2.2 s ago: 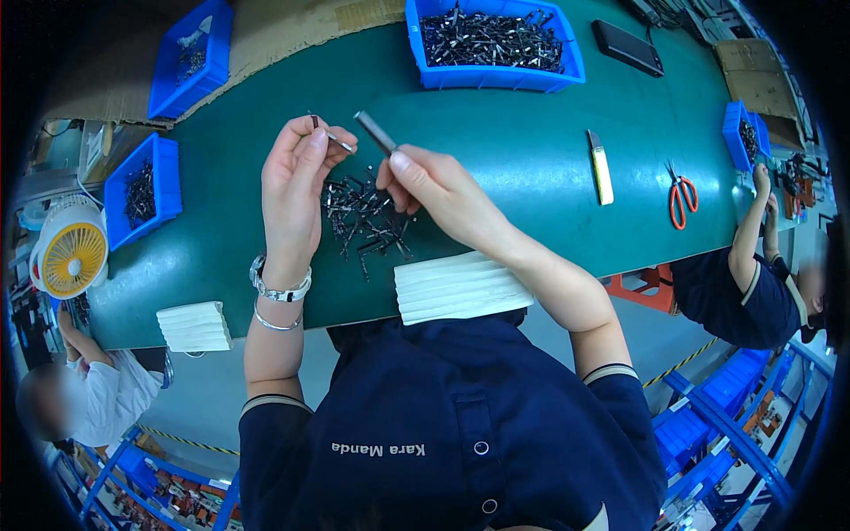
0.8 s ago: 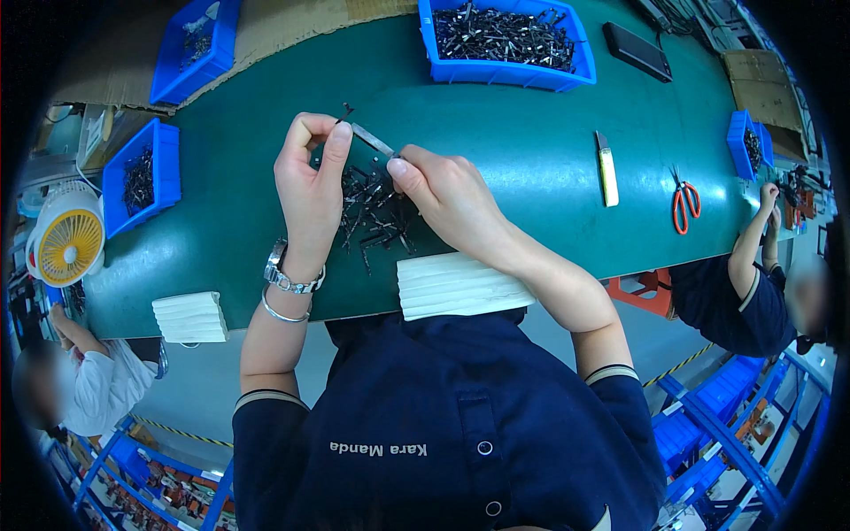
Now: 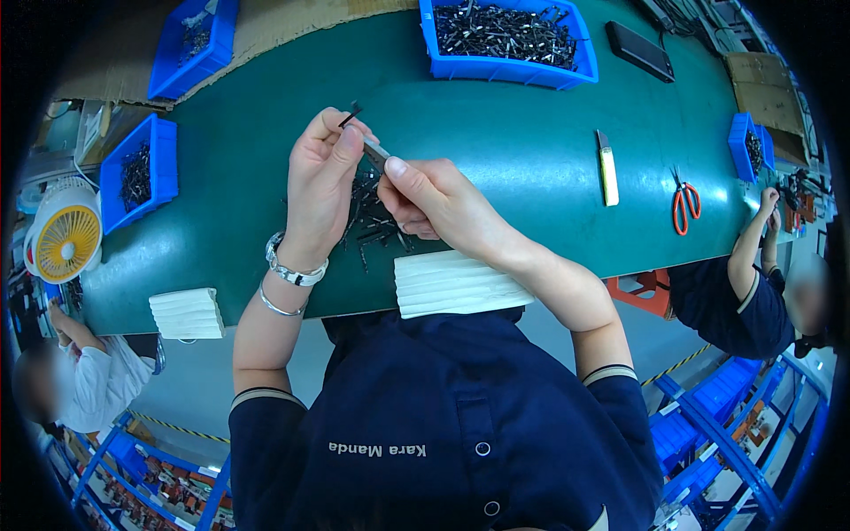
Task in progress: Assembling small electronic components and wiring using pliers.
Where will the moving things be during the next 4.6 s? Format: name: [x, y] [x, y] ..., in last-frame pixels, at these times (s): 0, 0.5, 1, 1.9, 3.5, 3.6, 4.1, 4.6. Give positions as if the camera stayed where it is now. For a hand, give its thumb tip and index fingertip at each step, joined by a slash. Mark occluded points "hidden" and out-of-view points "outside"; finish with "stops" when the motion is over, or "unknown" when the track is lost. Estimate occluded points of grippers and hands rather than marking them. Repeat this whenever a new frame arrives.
red-handled flat-nose pliers: [389, 165] [385, 161] [417, 141] hidden [422, 135] [418, 136] stops
small bent black metal strip: [349, 122] [349, 119] [373, 131] [349, 117] [367, 126] [371, 128] [374, 127] [365, 120]
left hand: [350, 129]/[360, 124] [343, 122]/[345, 115] [367, 132]/[381, 124] [354, 123]/[348, 107] [360, 132]/[365, 115] [364, 133]/[370, 116] [365, 132]/[376, 116] [367, 131]/[358, 102]
right hand: [391, 155]/[401, 214] [387, 158]/[372, 202] [392, 160]/[395, 179] unknown

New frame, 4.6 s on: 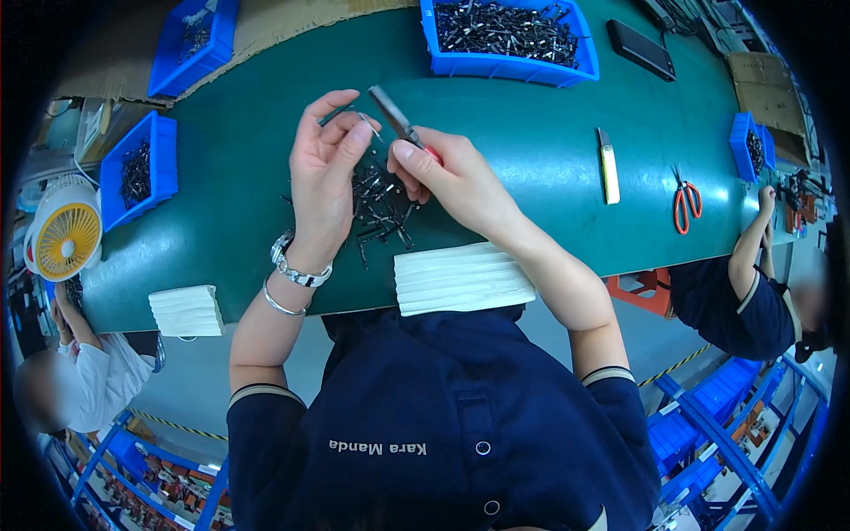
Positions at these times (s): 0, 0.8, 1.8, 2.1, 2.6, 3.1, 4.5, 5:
red-handled flat-nose pliers: [410, 135] [397, 145] [403, 140] [424, 127] [423, 132] [459, 104] [392, 147] [386, 159]
small bent black metal strip: [364, 117] [345, 114] [343, 116] [367, 121] [373, 122] [417, 97] hidden hidden
left hand: [365, 127]/[357, 99] [346, 122]/[326, 101] [341, 122]/[321, 102] [372, 135]/[363, 106] [369, 132]/[379, 109] [358, 118]/[351, 78] [330, 113]/[337, 106] [332, 118]/[334, 115]
right hand: [395, 147]/[398, 174] [393, 147]/[401, 183] [390, 151]/[412, 162] [394, 149]/[399, 161] [392, 163]/[406, 164] [430, 125]/[433, 129] [395, 145]/[392, 185] [390, 154]/[392, 200]

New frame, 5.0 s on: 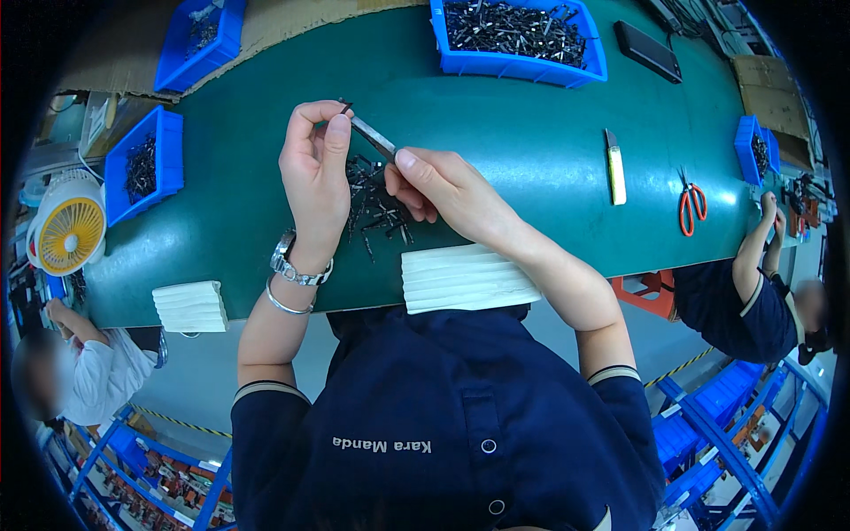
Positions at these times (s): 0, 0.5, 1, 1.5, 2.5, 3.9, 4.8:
red-handled flat-nose pliers: [396, 157] [401, 151] [398, 155] [396, 159] [420, 139] [405, 143] [427, 132]
small bent black metal strip: [347, 112] [347, 109] [357, 110] [352, 115] [382, 123] [355, 113] [377, 119]
left hand: [343, 114]/[344, 111] [353, 118]/[344, 127] [357, 119]/[343, 116] [351, 124]/[362, 122] [377, 130]/[387, 111] [354, 119]/[344, 107] [372, 127]/[375, 111]
right hand: [400, 151]/[401, 198] [400, 157]/[415, 173] [398, 152]/[400, 192] [400, 152]/[410, 210] [403, 146]/[405, 176] [403, 142]/[410, 177] [400, 159]/[407, 164]

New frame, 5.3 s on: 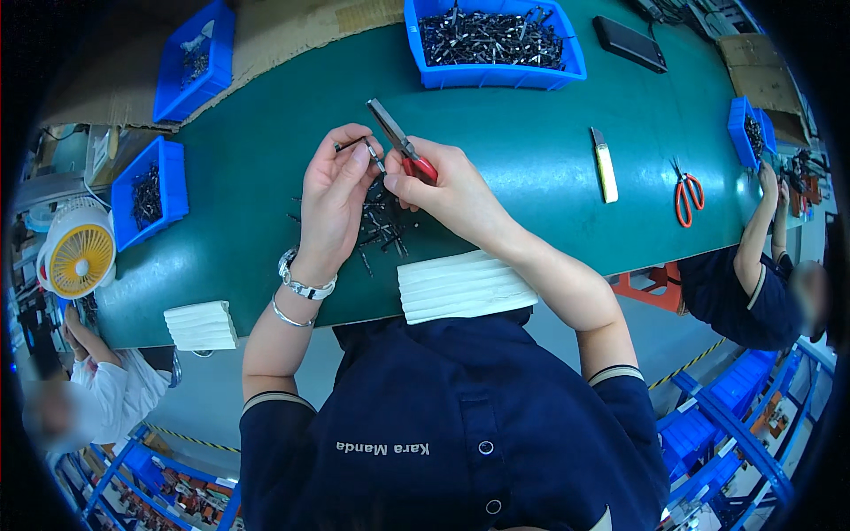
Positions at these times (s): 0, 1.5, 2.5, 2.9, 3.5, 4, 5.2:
red-handled flat-nose pliers: [405, 150] [420, 137] [412, 143] [393, 157] [394, 158] [411, 140] [437, 119]
small bent black metal strip: [365, 141] [382, 129] [373, 137] [343, 134] [341, 133] [364, 142] hidden
left hand: [358, 148]/[365, 129] [386, 161]/[386, 121] [375, 155]/[377, 128] [344, 143]/[331, 122] [343, 140]/[326, 125] [364, 150]/[350, 129] [362, 167]/[372, 149]
right hand: [388, 178]/[397, 179] [392, 167]/[404, 174] [390, 173]/[401, 182] [391, 159]/[397, 193] [389, 164]/[405, 185] [386, 165]/[396, 172] [417, 131]/[416, 145]

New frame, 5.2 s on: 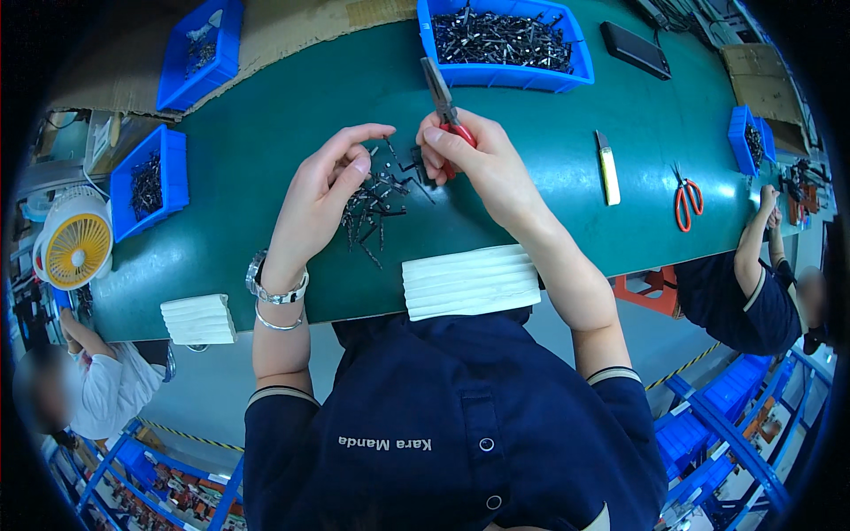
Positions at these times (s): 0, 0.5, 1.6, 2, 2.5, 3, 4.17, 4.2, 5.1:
red-handled flat-nose pliers: [448, 115] [397, 160] [387, 173] [403, 162] [411, 152] [399, 158] [397, 157] [400, 154] [418, 147]
small bent black metal strip: hidden [350, 138] [343, 129] [355, 140] [374, 139] [349, 129] [347, 133] [345, 130] [371, 140]
left hand: [371, 161]/[381, 144] [340, 133]/[343, 129] [345, 141]/[355, 143] [344, 134]/[348, 129] [370, 143]/[374, 128] [353, 135]/[347, 121] [343, 139]/[333, 127] [341, 136]/[331, 125] [364, 144]/[371, 129]
right hand: [428, 127]/[426, 141] [399, 155]/[396, 198] [393, 164]/[408, 219] [389, 165]/[395, 205] [394, 167]/[397, 192] [399, 161]/[405, 189] [392, 164]/[403, 184] [393, 164]/[403, 181] [398, 177]/[407, 177]

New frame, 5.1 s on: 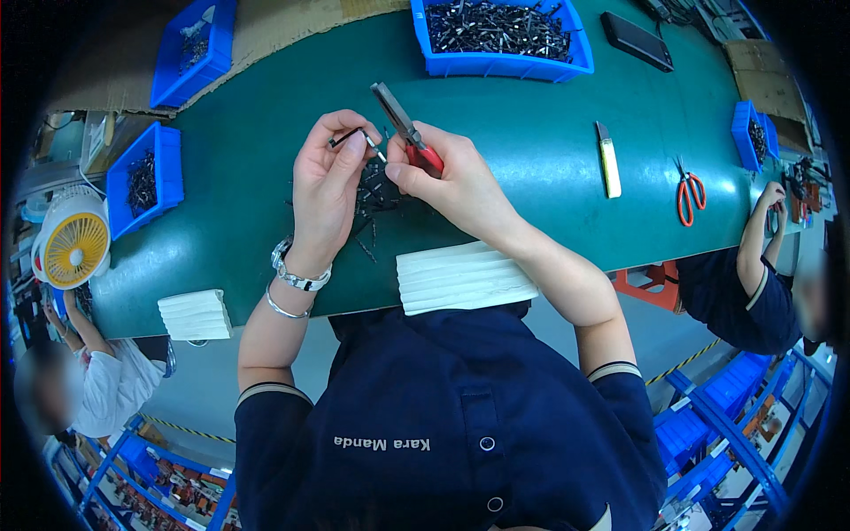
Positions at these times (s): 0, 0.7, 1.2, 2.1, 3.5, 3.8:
red-handled flat-nose pliers: [412, 138] [416, 130] [519, 68] [421, 120] [417, 133] [390, 154]
small bent black metal strip: hidden hidden hidden [340, 128] [367, 132] [336, 125]
left hand: [356, 136]/[363, 120] [362, 133]/[366, 111] [389, 156]/[389, 148] [333, 123]/[358, 112] [355, 134]/[363, 128] [325, 123]/[333, 117]
right hand: [391, 170]/[401, 169] [398, 157]/[404, 159] [509, 62]/[491, 85] [409, 124]/[399, 155] [391, 151]/[395, 167] [390, 150]/[388, 189]

